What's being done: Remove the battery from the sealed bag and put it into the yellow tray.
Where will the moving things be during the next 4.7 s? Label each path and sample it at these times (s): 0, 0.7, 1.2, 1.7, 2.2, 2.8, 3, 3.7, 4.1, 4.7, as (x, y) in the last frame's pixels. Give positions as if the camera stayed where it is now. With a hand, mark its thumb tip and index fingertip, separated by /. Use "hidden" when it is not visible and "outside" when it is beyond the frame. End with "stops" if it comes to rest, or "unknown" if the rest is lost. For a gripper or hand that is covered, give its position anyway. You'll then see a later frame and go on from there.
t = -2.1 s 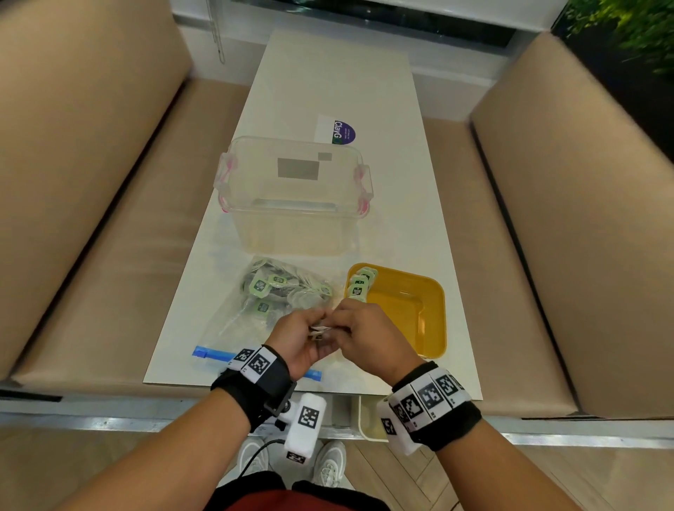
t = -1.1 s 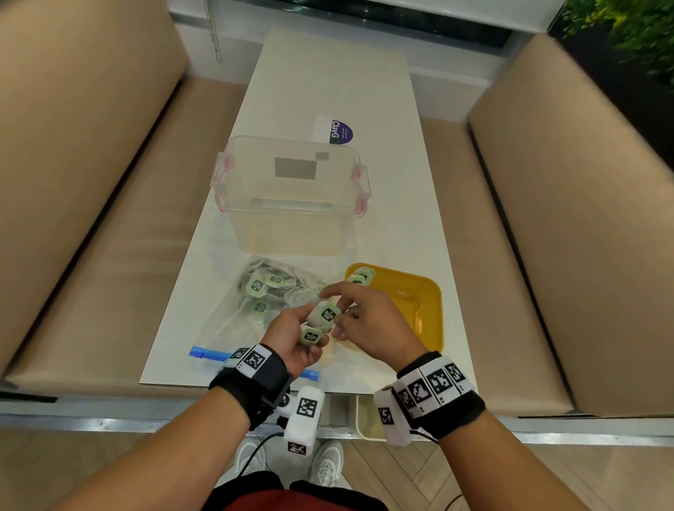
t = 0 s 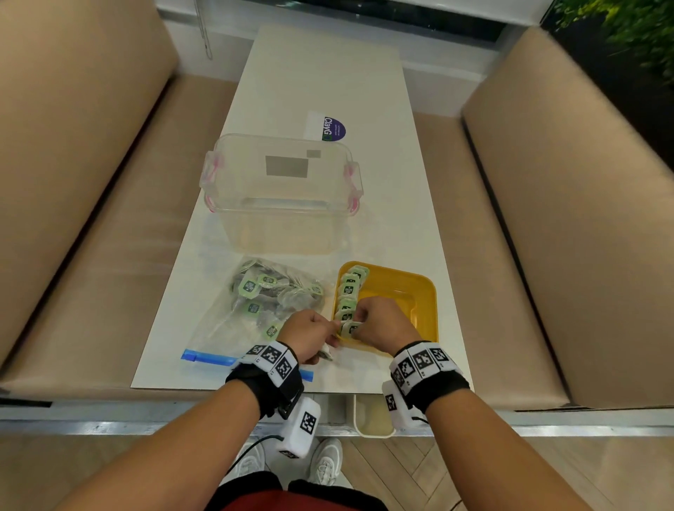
yellow plastic tray: (388, 307) (388, 307) (388, 307) (388, 307) (388, 307) (388, 307) (388, 307) (388, 307) (382, 308) (379, 318)
small green-labelled battery packet: (351, 328) (347, 327) (348, 330) (345, 326) (350, 330) (344, 329) (339, 345) stops
small green-labelled battery packet: (325, 353) (329, 355) (329, 356) (330, 355) (330, 356) (328, 356) (321, 353) (310, 337) (387, 292) (368, 293)
left hand: (339, 318)/(333, 331) (337, 320)/(336, 333) (340, 321)/(336, 332) (338, 323)/(337, 333) (337, 323)/(336, 332) (336, 321)/(333, 332) (320, 315)/(324, 329) (307, 303)/(321, 320) (336, 304)/(323, 310) (334, 331)/(327, 329)
right hand: (359, 333)/(359, 326) (348, 329)/(361, 322) (354, 331)/(357, 325) (345, 327)/(353, 322) (372, 323)/(368, 314) (359, 333)/(359, 319) (365, 315)/(366, 308) (319, 336)/(317, 333) (400, 285)/(396, 289) (375, 289)/(373, 294)

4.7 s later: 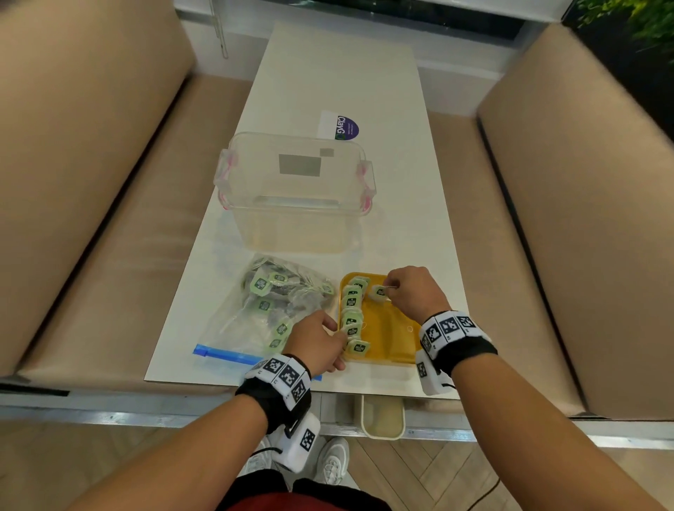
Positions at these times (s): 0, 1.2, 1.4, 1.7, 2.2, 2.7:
left hand: (344, 331)/(337, 328) (345, 335)/(335, 334) (344, 335)/(334, 334) (345, 335)/(335, 335) (344, 336)/(335, 335) (239, 372)/(244, 382)
right hand: (386, 290)/(384, 294) (382, 303)/(382, 309) (373, 305)/(368, 299) (369, 310)/(364, 303) (369, 314)/(355, 300) (371, 305)/(366, 299)

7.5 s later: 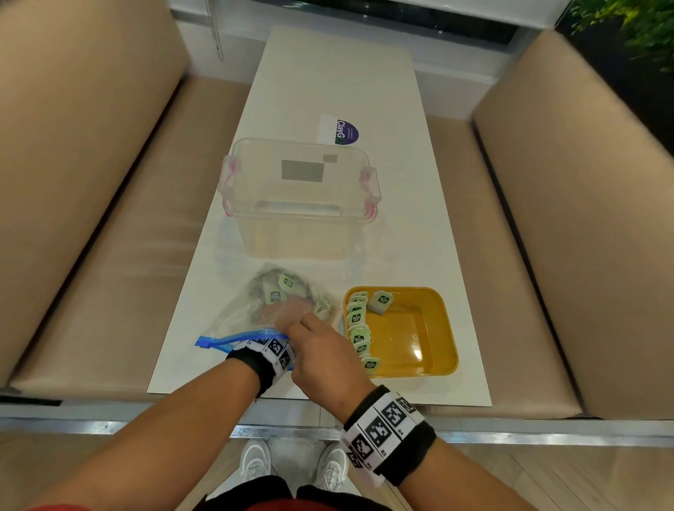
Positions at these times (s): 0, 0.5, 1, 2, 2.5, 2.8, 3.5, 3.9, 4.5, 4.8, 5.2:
clear zip bag with blue seal: (272, 307) (268, 310) (257, 304) (238, 317) (241, 311) (291, 321) stops
bunch of grey battery packets: hidden hidden (282, 324) (276, 351) (267, 342) (280, 304) (289, 287) (282, 285) (280, 292) (287, 305) (283, 308)
small green-labelled battery packet: hidden hidden hidden hidden hidden hidden hidden (309, 294) (337, 284) (368, 295) (389, 306)
right hand: (296, 354)/(276, 325) (291, 340)/(273, 314) (299, 314)/(290, 305) (288, 306)/(284, 307) (290, 321)/(286, 322) (312, 306)/(301, 297) (304, 316)/(298, 291) (308, 300)/(307, 297) (348, 281)/(340, 276) (377, 292)/(367, 285) (398, 300)/(385, 283)

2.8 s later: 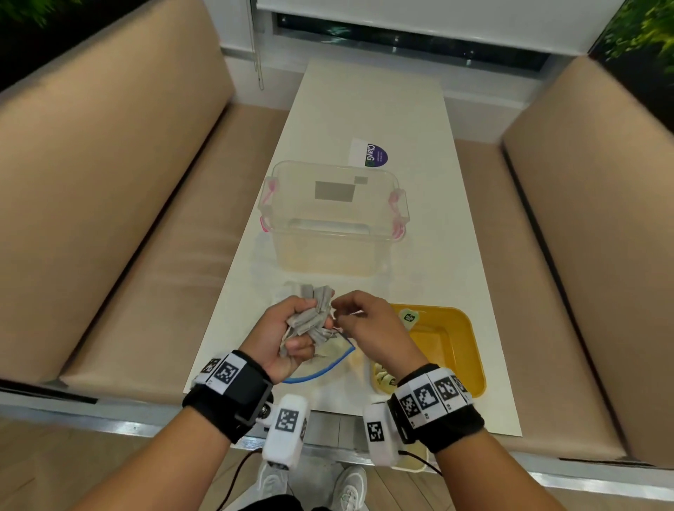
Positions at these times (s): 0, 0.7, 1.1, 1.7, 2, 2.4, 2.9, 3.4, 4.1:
bunch of grey battery packets: (312, 315) (321, 299) (314, 297) (311, 304) (316, 318) stops
small green-labelled battery packet: hidden hidden (339, 307) (365, 299) (394, 311) (415, 324) (425, 326) (409, 325) (408, 326)
left hand: (313, 303)/(330, 307) (323, 283)/(342, 289) (316, 279)/(337, 285) (313, 289)/(330, 300) (320, 307)/(327, 317) (316, 311)/(322, 321) stops
right hand: (341, 319)/(331, 309) (334, 328)/(328, 304) (338, 313)/(336, 310) (376, 297)/(369, 292) (404, 309)/(394, 302) (425, 318)/(411, 300) (436, 323)/(431, 320) (427, 324)/(415, 318) (428, 322)/(413, 318)

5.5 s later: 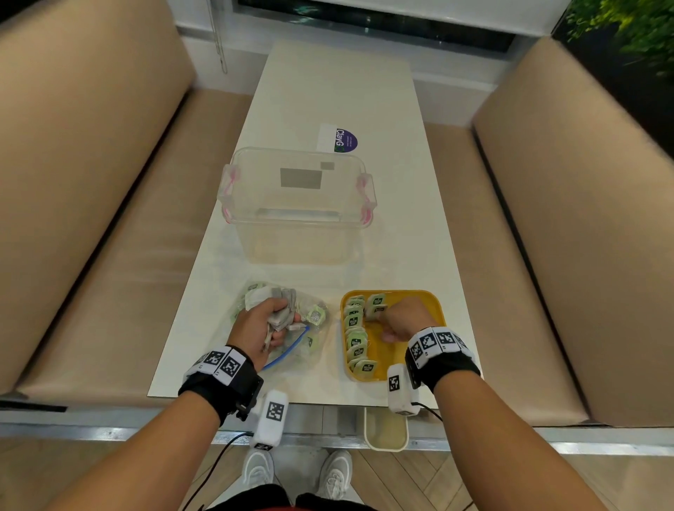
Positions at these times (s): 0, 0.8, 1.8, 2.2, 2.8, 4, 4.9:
bunch of grey battery packets: (280, 312) (301, 305) (301, 304) (300, 303) (307, 307) (306, 314) (305, 316)
small green-labelled battery packet: hidden hidden (324, 313) (323, 311) (360, 301) (388, 321) (377, 317)
left hand: (282, 303)/(289, 314) (304, 294)/(311, 305) (306, 291)/(319, 293) (303, 290)/(322, 292) (309, 297)/(320, 302) (308, 306)/(316, 311) (307, 308)/(314, 315)
right hand: (378, 316)/(382, 317) (422, 305)/(414, 309) (328, 329)/(327, 311) (323, 316)/(321, 314) (366, 318)/(372, 309) (396, 322)/(393, 321) (388, 318)/(386, 316)

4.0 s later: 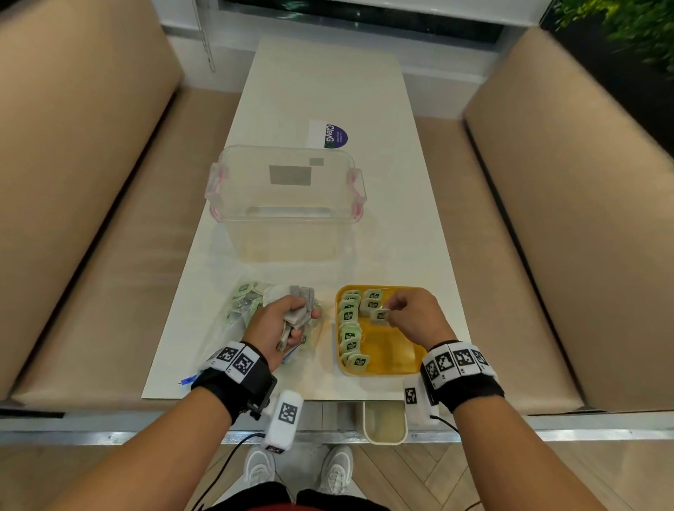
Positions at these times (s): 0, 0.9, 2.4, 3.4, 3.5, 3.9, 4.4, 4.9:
bunch of grey battery packets: (298, 311) (297, 313) (299, 327) (299, 314) (299, 315) (301, 319) stops
small green-labelled battery packet: hidden hidden hidden (326, 275) (340, 279) (372, 290) (390, 301) (388, 312)
left hand: (300, 303)/(308, 307) (299, 305)/(306, 312) (311, 317)/(321, 320) (293, 286)/(323, 298) (294, 287)/(324, 297) (297, 293)/(325, 302) stops
right hand: (388, 316)/(385, 314) (381, 312)/(378, 310) (300, 296)/(286, 295) (323, 268)/(331, 269) (343, 270)/(353, 268) (385, 285)/(371, 278) (404, 296)/(394, 297) (398, 306)/(391, 305)

